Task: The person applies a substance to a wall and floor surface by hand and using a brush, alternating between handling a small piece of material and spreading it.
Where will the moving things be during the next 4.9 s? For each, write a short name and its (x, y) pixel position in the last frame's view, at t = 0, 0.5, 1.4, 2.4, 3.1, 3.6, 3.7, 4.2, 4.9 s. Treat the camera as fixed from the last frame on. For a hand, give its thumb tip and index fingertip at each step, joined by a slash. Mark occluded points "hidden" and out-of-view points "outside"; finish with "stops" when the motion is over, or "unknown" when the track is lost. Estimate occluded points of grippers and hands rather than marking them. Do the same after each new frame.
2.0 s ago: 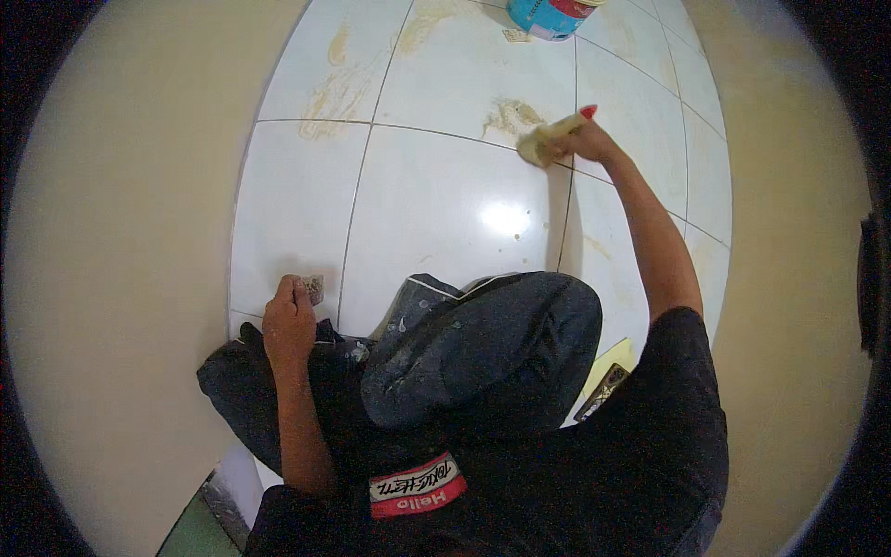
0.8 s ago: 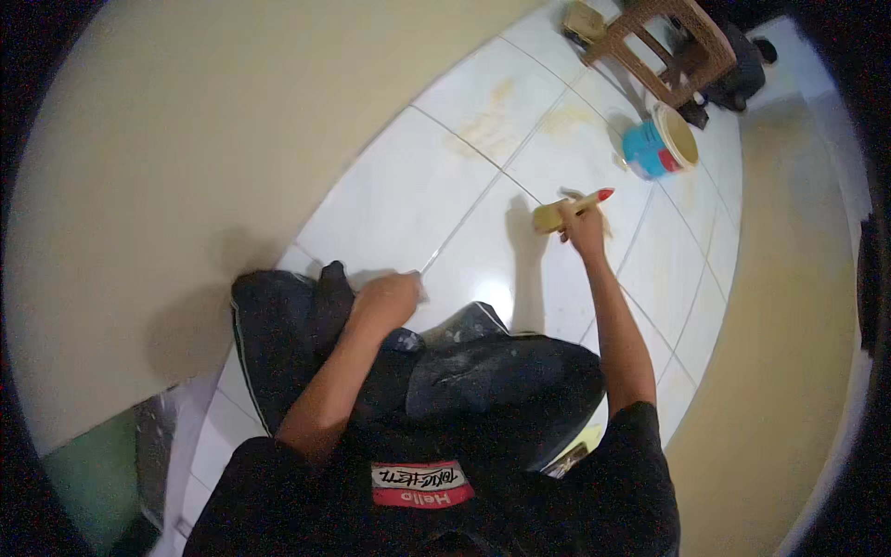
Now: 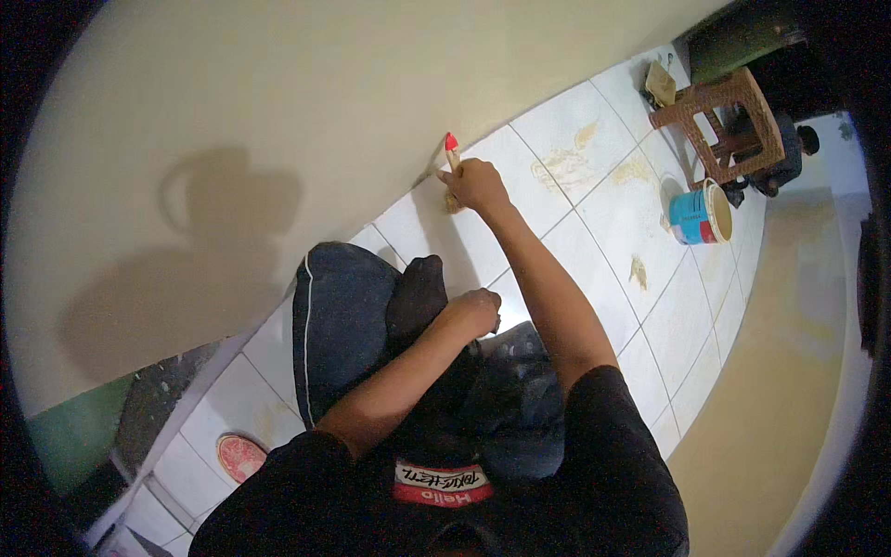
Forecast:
small folded piece of sandpaper: (496, 322) (503, 284) (537, 277) (511, 290) hidden hidden hidden hidden hidden
left hand: (492, 320)/(488, 310) (494, 281)/(494, 276) (527, 325)/(506, 322) (518, 367)/(497, 356) (525, 397)/(501, 385) (530, 392)/(505, 385) (530, 391)/(504, 383) (531, 386)/(504, 374) (526, 384)/(499, 375)
right hand: (439, 176)/(462, 183) (509, 255)/(509, 249) (540, 277)/(538, 275) (519, 307)/(513, 293) (485, 348)/(467, 326) (487, 341)/(471, 319) (494, 349)/(475, 329) (503, 325)/(492, 302) (496, 318)/(486, 297)

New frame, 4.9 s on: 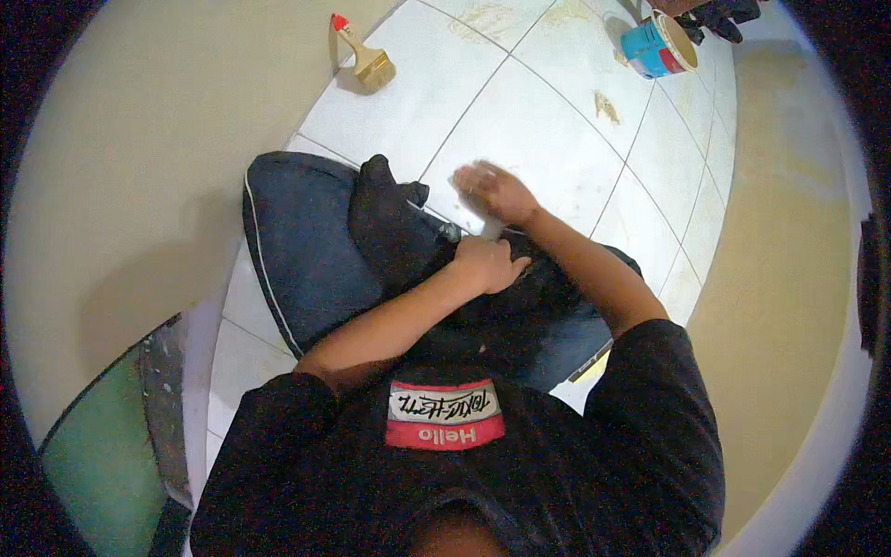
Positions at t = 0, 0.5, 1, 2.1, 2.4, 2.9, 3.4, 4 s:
left hand: (527, 261)/(496, 258) (525, 261)/(493, 252) (527, 263)/(496, 253) (523, 259)/(492, 252) (523, 257)/(494, 248) (524, 261)/(493, 253) (524, 260)/(493, 251) (508, 243)/(488, 237)
right hand: (475, 196)/(457, 176) (465, 208)/(448, 186) (475, 213)/(452, 198) (472, 207)/(454, 186) (472, 220)/(449, 204) (478, 195)/(466, 173) (473, 218)/(451, 204) (488, 165)/(476, 152)

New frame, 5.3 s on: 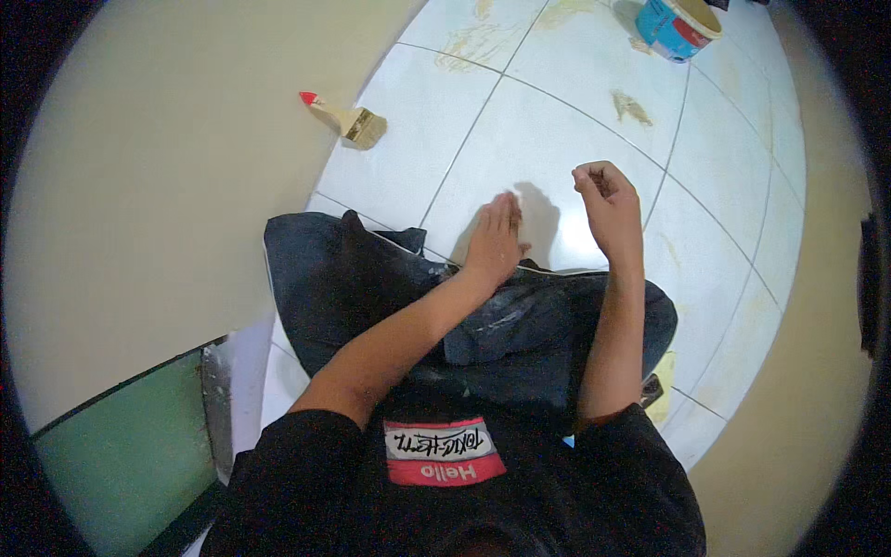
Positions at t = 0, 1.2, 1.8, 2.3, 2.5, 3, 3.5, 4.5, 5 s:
left hand: (515, 236)/(508, 199) (510, 235)/(508, 194) (501, 254)/(505, 209) (507, 242)/(505, 196) (511, 227)/(506, 181) (510, 229)/(509, 189) (507, 231)/(510, 195) (504, 224)/(512, 193) (501, 231)/(504, 197)
right hand: (578, 171)/(577, 176) (603, 167)/(598, 173) (601, 167)/(596, 170) (594, 168)/(591, 173) (587, 169)/(584, 173) (587, 171)/(586, 176) (591, 173)/(589, 178) (581, 175)/(580, 180) (580, 174)/(579, 178)

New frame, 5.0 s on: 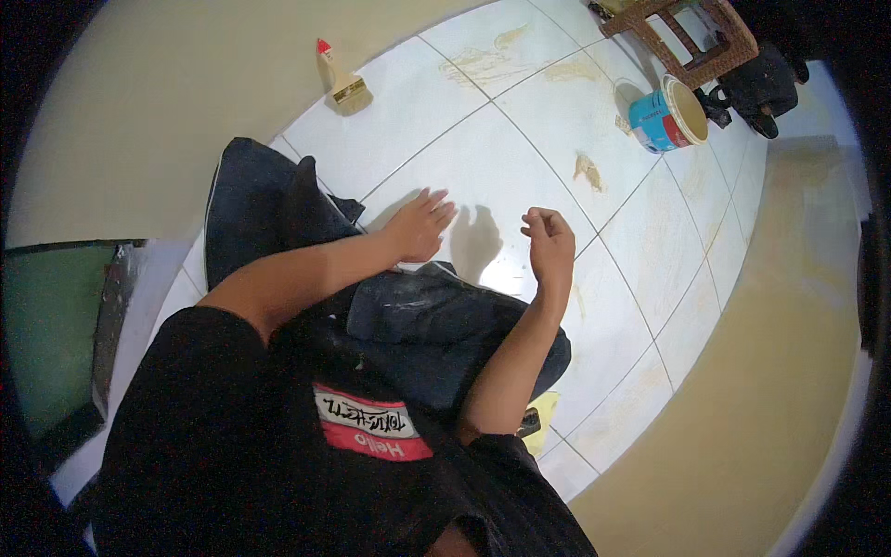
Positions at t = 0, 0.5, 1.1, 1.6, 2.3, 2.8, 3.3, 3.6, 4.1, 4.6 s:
small folded piece of sandpaper: hidden hidden hidden hidden (476, 199) hidden hidden hidden (459, 213) (467, 199)
left hand: (439, 237)/(452, 208) (436, 245)/(446, 208) (436, 252)/(449, 213) (445, 248)/(463, 212) (461, 224)/(478, 193) (439, 219)/(456, 189) (454, 227)/(471, 200) (444, 240)/(460, 216) (452, 215)/(461, 208) (467, 195)/(475, 192)
right hand: (532, 210)/(528, 213) (534, 208)/(530, 212) (526, 207)/(523, 211) (527, 207)/(523, 213) (533, 206)/(529, 212) (531, 209)/(527, 215) (524, 206)/(522, 213) (527, 206)/(525, 212) (526, 211)/(527, 220) (514, 202)/(518, 204)

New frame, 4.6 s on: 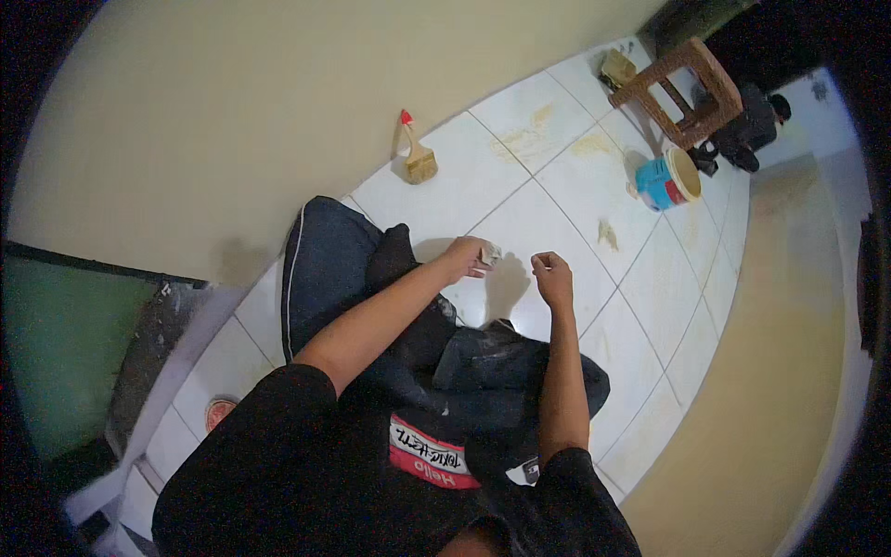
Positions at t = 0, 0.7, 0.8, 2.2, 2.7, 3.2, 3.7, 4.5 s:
wooden paintbrush with red tip: (416, 152) (486, 153) (524, 168) (629, 243) (626, 252) (619, 245) (624, 252) (654, 255)
small folded piece of sandpaper: (490, 255) (495, 256) (507, 259) (537, 220) (534, 217) (547, 239) (542, 235) (543, 198)
left hand: (490, 251)/(496, 248) (498, 258)/(501, 256) (507, 261)/(510, 259) (538, 221)/(543, 221) (530, 215)/(538, 212) (538, 233)/(546, 228) (541, 221)/(544, 234) (544, 200)/(547, 201)
right hand: (533, 256)/(535, 257) (485, 173)/(493, 168) (512, 179)/(518, 176) (588, 238)/(592, 238) (589, 239)/(584, 233) (554, 239)/(562, 234) (558, 246)/(559, 242) (603, 222)/(602, 210)

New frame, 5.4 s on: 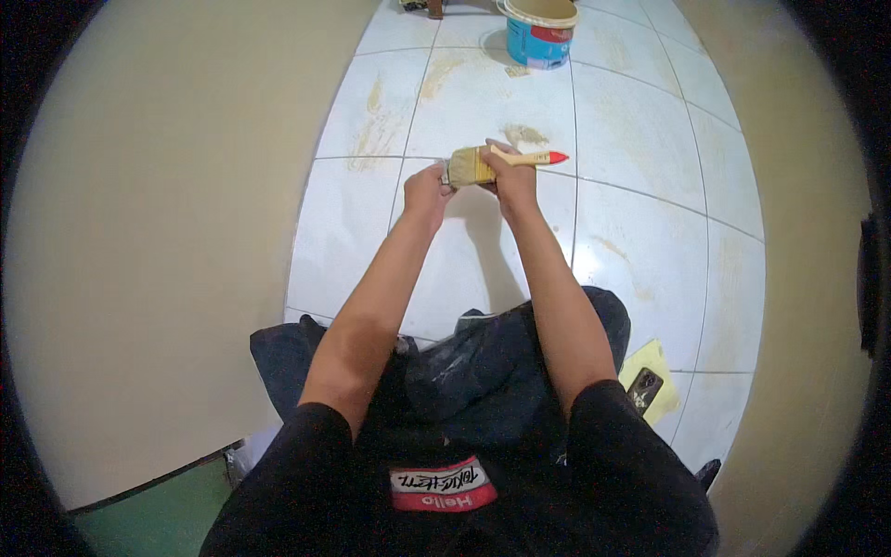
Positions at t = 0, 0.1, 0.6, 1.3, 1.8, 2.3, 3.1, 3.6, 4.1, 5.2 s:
wooden paintbrush with red tip: (497, 162) (503, 162) (519, 158) (518, 162) (530, 172) (529, 179) (381, 214) (299, 251) (286, 259) (277, 262)
small folded piece of sandpaper: (444, 174) (448, 175) (465, 168) (473, 176) (491, 202) (454, 192) (421, 263) (426, 255) (418, 260) (389, 257)
left hand: (443, 163)/(455, 162) (442, 166)/(450, 165) (454, 166)/(462, 164) (466, 161)/(478, 161) (488, 196)/(498, 190) (445, 187)/(452, 189) (413, 247)/(422, 248) (431, 258)/(438, 249) (418, 257)/(424, 253) (390, 248)/(396, 245)
right hand: (485, 152)/(486, 141) (487, 152)/(491, 143) (507, 146)/(519, 137) (510, 147)/(516, 139) (518, 167)/(517, 156) (515, 179)/(515, 169) (362, 202)/(386, 202) (291, 254)/(304, 244) (289, 262)/(298, 247) (380, 256)/(385, 251)

